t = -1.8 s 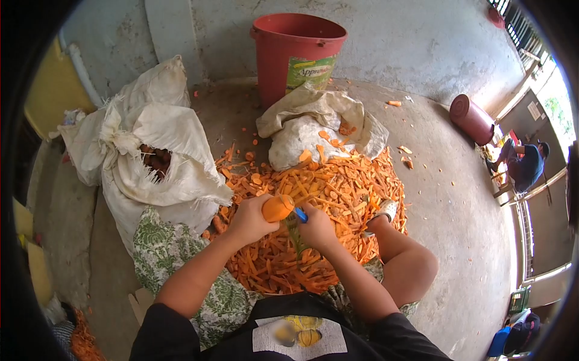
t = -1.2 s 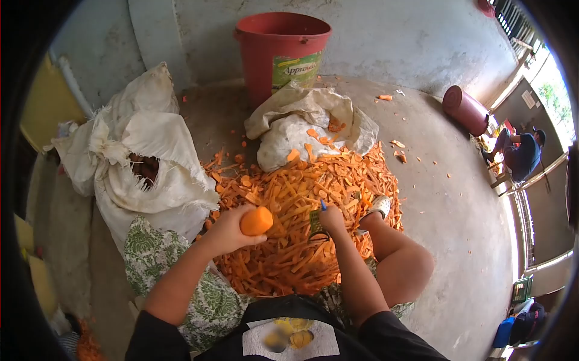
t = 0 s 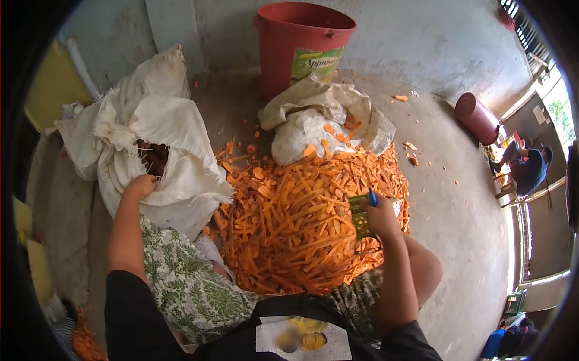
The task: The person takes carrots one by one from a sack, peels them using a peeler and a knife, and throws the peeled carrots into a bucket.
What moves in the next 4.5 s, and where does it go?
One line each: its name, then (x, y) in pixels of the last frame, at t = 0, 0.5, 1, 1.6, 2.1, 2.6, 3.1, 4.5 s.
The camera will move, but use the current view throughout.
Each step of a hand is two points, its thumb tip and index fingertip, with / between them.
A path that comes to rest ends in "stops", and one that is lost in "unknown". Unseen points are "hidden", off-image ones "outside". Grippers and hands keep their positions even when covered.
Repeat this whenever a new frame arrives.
thick carrot: hidden hidden hidden (164, 114) (276, 227) (282, 227) (293, 237) (296, 249)
blue-handled knife: (372, 197) (370, 202) (365, 195) (363, 199) (370, 186) (368, 193) (343, 192) (325, 206)
green grater-style peeler: (362, 219) (359, 223) (357, 213) (355, 219) (334, 214) (332, 210) (309, 216) (303, 222)
left hand: (156, 183)/(154, 184) (158, 167)/(157, 166) (161, 162)/(161, 163) (146, 106)/(150, 102) (270, 200)/(287, 211) (268, 205)/(288, 213) (291, 215)/(308, 223) (301, 220)/(311, 229)
right hand: (364, 199)/(366, 205) (361, 205)/(364, 211) (360, 196)/(365, 199) (358, 202)/(362, 203) (346, 188)/(342, 197) (349, 192)/(344, 203) (327, 194)/(324, 207) (317, 202)/(320, 202)

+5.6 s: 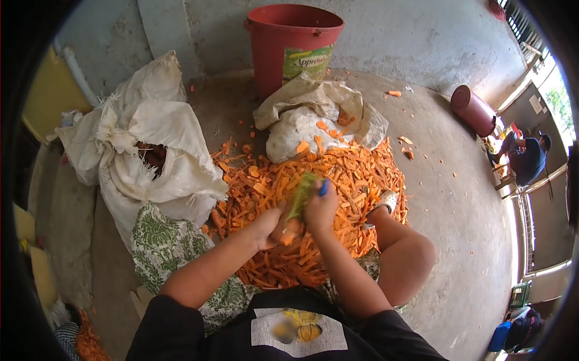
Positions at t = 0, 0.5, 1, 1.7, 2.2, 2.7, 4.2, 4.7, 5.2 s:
thick carrot: (289, 229) (286, 238) (292, 230) (301, 242) (288, 235) (298, 226) (288, 226) (270, 201) (285, 227)
blue-handled knife: (325, 186) (317, 194) (370, 176) (367, 175) (318, 194) (379, 172) (321, 188) (366, 198) (328, 180)
green grater-style peeler: (299, 199) (292, 208) (341, 183) (345, 180) (294, 207) (350, 178) (297, 202) (348, 197) (298, 199)
left hand: (285, 202)/(301, 216) (286, 207)/(301, 216) (288, 210)/(304, 227) (298, 221)/(309, 242) (289, 207)/(301, 217) (292, 212)/(307, 226) (283, 204)/(299, 211) (269, 193)/(280, 200) (281, 198)/(298, 205)
right hand: (317, 182)/(317, 187) (308, 187)/(308, 194) (358, 171)/(353, 179) (361, 170)/(360, 176) (308, 187)/(311, 192) (367, 168)/(363, 176) (313, 183)/(313, 192) (358, 192)/(352, 194) (312, 180)/(310, 189)

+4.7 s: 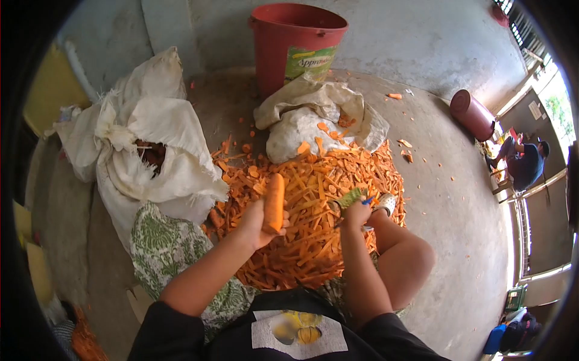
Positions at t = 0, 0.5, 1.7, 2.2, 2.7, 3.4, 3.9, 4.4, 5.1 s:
thick carrot: (274, 204) (288, 231) (290, 236) (288, 230) (304, 248) (289, 238) (293, 230) (291, 237) (289, 225)
blue-handled knife: (367, 201) (332, 185) (328, 194) (354, 186) (373, 183) (329, 196) (373, 183) (324, 197) (354, 188)
green grater-style peeler: (349, 200) (302, 203) (300, 210) (320, 197) (354, 187) (299, 212) (342, 190) (299, 211) (322, 199)
left hand: (273, 196)/(284, 203) (285, 202)/(302, 209) (289, 213)/(302, 221) (291, 211)/(302, 223) (297, 229)/(307, 245) (289, 213)/(301, 223) (290, 214)/(306, 228) (288, 211)/(304, 222) (282, 210)/(298, 219)
right hand: (360, 196)/(354, 197) (316, 184)/(314, 193) (317, 189)/(315, 200) (341, 180)/(335, 191) (371, 180)/(371, 184) (318, 191)/(315, 201) (361, 179)/(355, 186) (316, 190)/(316, 200) (340, 184)/(335, 194)

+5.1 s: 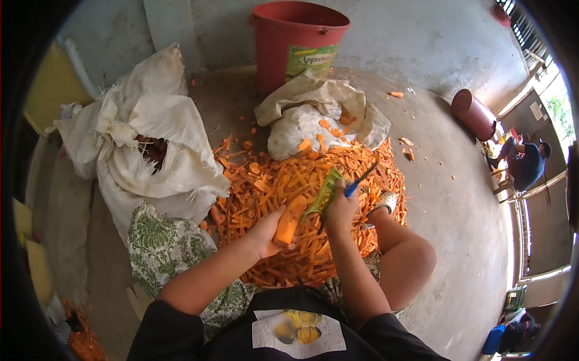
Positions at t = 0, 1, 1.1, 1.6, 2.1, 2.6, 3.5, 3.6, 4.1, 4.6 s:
thick carrot: (290, 221) (291, 234) (292, 237) (295, 228) (280, 205) (287, 197) (293, 204) (291, 206) (285, 198) (297, 220)
blue-handled knife: (356, 183) (328, 194) (326, 195) (372, 182) (307, 201) (311, 203) (326, 187) (321, 192) (298, 205) (321, 205)
green grater-style peeler: (324, 195) (301, 208) (302, 208) (348, 187) (309, 224) (312, 227) (306, 221) (305, 218) (300, 231) (311, 225)
left hand: (283, 205)/(299, 214) (288, 208)/(304, 217) (288, 211)/(305, 220) (292, 213)/(300, 226) (288, 214)/(286, 204) (294, 210)/(287, 197) (287, 212)/(286, 196) (287, 217)/(285, 201) (282, 210)/(282, 196) (299, 226)/(298, 214)
right hand: (342, 179)/(337, 190) (320, 188)/(317, 195) (318, 188)/(317, 194) (364, 176)/(360, 184) (310, 209)/(315, 205) (313, 209)/(321, 210) (312, 195)/(307, 197) (313, 193)/(312, 196) (303, 216)/(307, 213) (316, 209)/(318, 206)

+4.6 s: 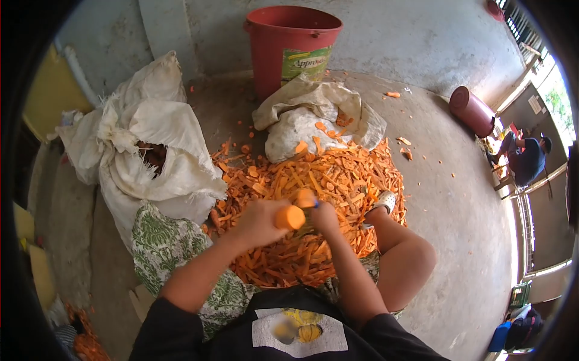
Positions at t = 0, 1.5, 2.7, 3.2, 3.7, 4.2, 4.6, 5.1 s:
long carrot: hidden hidden hidden hidden (169, 115) (260, 204) (262, 230) (275, 221)
blue-handled knife: (316, 204) (370, 194) (339, 192) (339, 188) (353, 186) (319, 158) (284, 177) (348, 148)
green grater-style peeler: (307, 224) (359, 214) (335, 209) (336, 207) (339, 206) (284, 184) (262, 204) (324, 159)
left hand: (290, 223)/(289, 211) (166, 180)/(163, 182) (173, 149)/(173, 155) (168, 149)/(167, 154) (159, 116)/(181, 120) (252, 187)/(271, 193) (260, 198)/(276, 204) (267, 210)/(282, 226)
right hand: (311, 208)/(313, 206) (362, 196)/(366, 199) (334, 193)/(341, 194) (336, 191)/(343, 193) (342, 187)/(346, 194) (299, 160)/(292, 171) (273, 178)/(276, 190) (338, 146)/(338, 155)

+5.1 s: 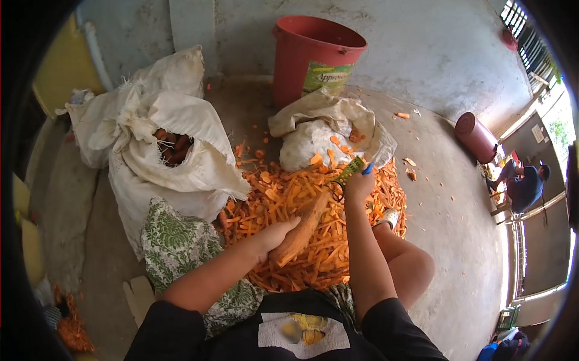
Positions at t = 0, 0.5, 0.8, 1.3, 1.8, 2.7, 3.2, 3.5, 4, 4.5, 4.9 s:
long carrot: (301, 229) (294, 225) (289, 238) (304, 234) (294, 244) (291, 244) (300, 244) (305, 235) (290, 243) (309, 238) (291, 241)
blue-handled knife: (370, 167) (371, 181) (330, 190) (370, 173) (332, 199) (329, 199) (355, 183) (380, 172) (323, 198) (383, 175) (330, 199)
green grater-style peeler: (347, 174) (335, 191) (301, 211) (350, 180) (303, 218) (302, 216) (333, 191) (356, 178) (297, 217) (365, 179) (302, 213)
left hand: (296, 218)/(307, 234) (294, 211)/(307, 226) (291, 209)/(304, 218) (302, 221)/(308, 238) (297, 209)/(310, 221) (295, 211)/(309, 222) (301, 223)/(312, 238) (302, 217)/(313, 235) (294, 210)/(306, 219) (302, 224)/(310, 239) (294, 210)/(307, 219)
right hand: (362, 164)/(360, 172) (359, 176)/(351, 188) (315, 189)/(314, 200) (365, 170)/(363, 178) (319, 196)/(316, 202) (319, 194)/(316, 204) (348, 178)/(349, 185) (373, 167)/(371, 173) (311, 196)/(310, 204) (380, 171)/(379, 179) (319, 195)/(316, 204)

